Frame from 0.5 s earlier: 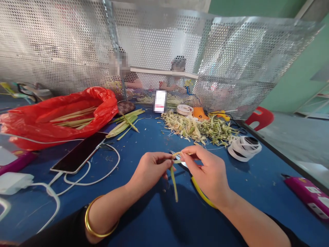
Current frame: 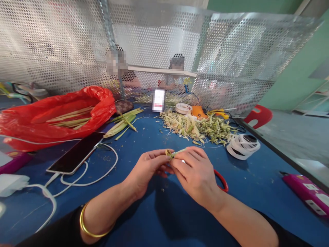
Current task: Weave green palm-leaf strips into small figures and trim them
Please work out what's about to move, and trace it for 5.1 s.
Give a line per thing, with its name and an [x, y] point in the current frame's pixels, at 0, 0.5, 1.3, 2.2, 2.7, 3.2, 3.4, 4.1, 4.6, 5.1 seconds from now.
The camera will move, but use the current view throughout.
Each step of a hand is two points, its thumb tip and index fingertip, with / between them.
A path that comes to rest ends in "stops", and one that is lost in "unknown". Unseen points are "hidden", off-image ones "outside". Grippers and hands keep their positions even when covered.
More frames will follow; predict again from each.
woven green palm-leaf strips: [171, 155] [171, 156] [171, 158] [170, 158] [169, 155] [169, 159] [171, 161] [172, 165] [175, 169] [179, 176]
left hand: [172, 158]/[177, 152] [173, 158]/[177, 153] [173, 154]/[175, 152] [175, 161]/[177, 157] [170, 154]/[167, 151] [170, 159]/[165, 156] [172, 161]/[166, 159] [170, 167]/[171, 166] [173, 173]/[176, 175] [186, 178]/[181, 186]
right hand: [173, 162]/[170, 166] [168, 172]/[160, 168] [177, 158]/[175, 161] [176, 155]/[178, 160] [175, 154]/[174, 159] [175, 154]/[171, 154] [174, 155]/[175, 158] [171, 159]/[170, 158] [175, 156]/[176, 162] [175, 155]/[176, 161]

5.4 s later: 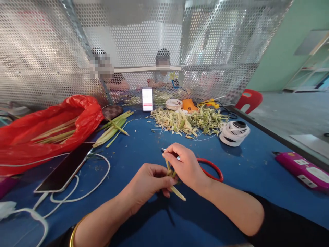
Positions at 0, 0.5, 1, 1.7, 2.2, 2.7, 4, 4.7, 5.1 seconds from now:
woven green palm-leaf strips: [172, 176] [155, 155] [156, 161] [153, 152] [154, 152] [155, 155] [153, 166] [158, 174] [157, 170]
left hand: [177, 179]/[175, 184] [160, 155]/[160, 163] [159, 156]/[160, 159] [158, 154]/[156, 147] [157, 153]/[158, 148] [160, 156]/[160, 152] [153, 163]/[161, 162] [163, 173]/[162, 178] [154, 158]/[161, 174]
right hand: [167, 153]/[167, 158] [151, 170]/[153, 180] [151, 172]/[153, 183] [155, 172]/[159, 184] [162, 155]/[165, 164] [161, 161]/[166, 171] [158, 155]/[160, 160] [161, 161]/[164, 168] [164, 155]/[168, 164]

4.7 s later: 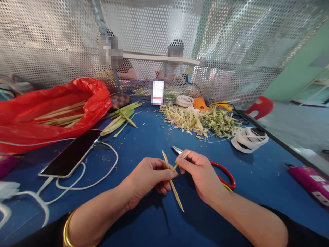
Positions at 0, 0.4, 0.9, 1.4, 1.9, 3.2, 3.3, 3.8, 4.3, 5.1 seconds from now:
woven green palm-leaf strips: [172, 172] [171, 167] [172, 173] [176, 178] [173, 167] [164, 156] [164, 156] [167, 161] [166, 156] [173, 179]
left hand: [178, 171]/[175, 176] [170, 154]/[175, 172] [179, 174]/[176, 179] [180, 184]/[175, 192] [174, 159]/[178, 171] [165, 151]/[169, 160] [165, 151]/[169, 157] [172, 165]/[169, 158] [166, 154]/[169, 154] [179, 176]/[178, 184]
right hand: [177, 159]/[179, 166] [181, 152]/[184, 163] [176, 157]/[176, 159] [176, 160]/[181, 169] [185, 146]/[178, 151] [181, 155]/[178, 157] [182, 158]/[178, 152] [169, 190]/[159, 186] [179, 159]/[176, 156] [177, 160]/[174, 161]

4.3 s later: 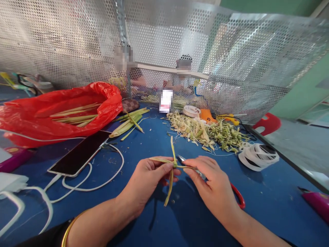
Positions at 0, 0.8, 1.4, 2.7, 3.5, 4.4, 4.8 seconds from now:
woven green palm-leaf strips: [175, 165] [181, 190] [185, 202] [180, 173] [178, 174] stops
left hand: [176, 163]/[177, 163] [188, 187]/[186, 196] [188, 192]/[187, 208] [184, 173]/[187, 172] [183, 176]/[188, 173] [188, 179]/[186, 174] [183, 180]/[187, 174]
right hand: [188, 169]/[184, 166] [186, 170]/[183, 171] [188, 170]/[189, 177] [180, 194]/[170, 185] [182, 184]/[174, 185] [185, 174]/[187, 181] [182, 179]/[182, 174]

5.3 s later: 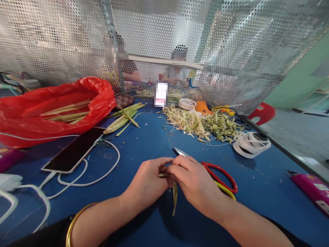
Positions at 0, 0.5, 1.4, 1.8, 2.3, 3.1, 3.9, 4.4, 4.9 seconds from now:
woven green palm-leaf strips: [173, 180] [176, 187] [173, 176] [173, 175] [172, 170] [172, 167] [169, 161] [173, 158] [173, 159]
left hand: [170, 181]/[182, 168] [172, 184]/[186, 172] [174, 181]/[178, 178] [176, 176]/[180, 176] [175, 170]/[181, 165] [173, 160]/[173, 166] [172, 160]/[173, 160] [177, 161]/[175, 155] [177, 164]/[176, 157]
right hand: [172, 172]/[165, 176] [171, 177]/[163, 179] [178, 170]/[168, 167] [178, 166]/[172, 171] [179, 171]/[172, 172] [180, 165]/[175, 169] [178, 168]/[168, 169] [178, 164]/[175, 166] [179, 164]/[176, 169]

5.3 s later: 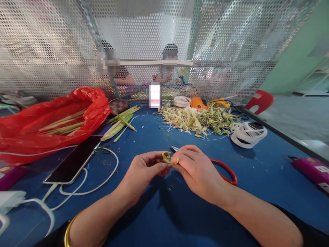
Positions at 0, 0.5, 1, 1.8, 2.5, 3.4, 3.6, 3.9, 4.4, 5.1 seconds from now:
woven green palm-leaf strips: [168, 159] [165, 159] [163, 160] [172, 159] [164, 156] [167, 162] [167, 162] [168, 163] [167, 166] [174, 176]
left hand: [171, 164]/[172, 155] [166, 155]/[169, 159] [168, 157]/[170, 161] [171, 161]/[174, 161] [166, 156]/[165, 153] [167, 165]/[165, 161] [167, 164]/[166, 161] [167, 165]/[169, 165] [164, 171]/[171, 173] [168, 178]/[171, 180]
right hand: [176, 162]/[172, 167] [178, 166]/[169, 168] [174, 169]/[163, 169] [175, 160]/[175, 164] [174, 160]/[175, 163] [173, 160]/[172, 159] [172, 164]/[173, 169] [173, 165]/[175, 170] [168, 168]/[166, 168] [173, 164]/[177, 171]

